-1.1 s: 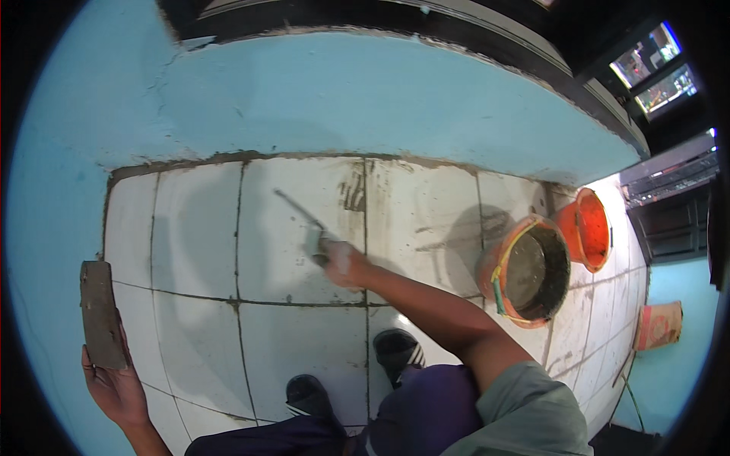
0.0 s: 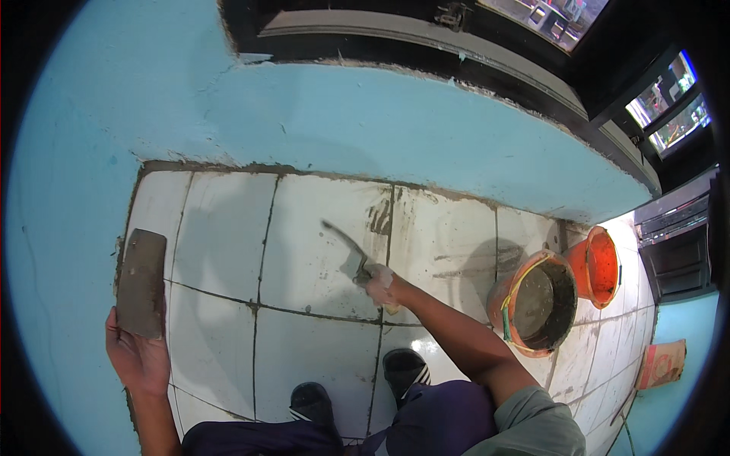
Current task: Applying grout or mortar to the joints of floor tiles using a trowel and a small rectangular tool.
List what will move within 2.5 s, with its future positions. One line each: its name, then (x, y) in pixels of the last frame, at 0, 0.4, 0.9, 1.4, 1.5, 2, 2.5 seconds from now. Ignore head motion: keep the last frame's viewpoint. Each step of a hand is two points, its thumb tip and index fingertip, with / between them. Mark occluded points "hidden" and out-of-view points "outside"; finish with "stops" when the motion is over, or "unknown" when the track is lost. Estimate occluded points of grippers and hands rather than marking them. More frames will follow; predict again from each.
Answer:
mortar-covered rectangular tile: (141, 284) (175, 290) (165, 285) (134, 287) (141, 286) (148, 288) (149, 284)
pointed metal trowel: (351, 252) (284, 275) (297, 300) (433, 208) (434, 204) (419, 209) (425, 220)
left hand: (114, 309)/(129, 281) (141, 309)/(166, 275) (138, 309)/(157, 269) (108, 315)/(128, 275) (110, 316)/(132, 276) (115, 317)/(137, 283) (116, 308)/(138, 276)
right hand: (356, 279)/(361, 282) (316, 328)/(320, 314) (343, 320)/(340, 310) (445, 250)/(454, 237) (448, 242)/(456, 227) (435, 229)/(440, 224) (446, 234)/(446, 229)

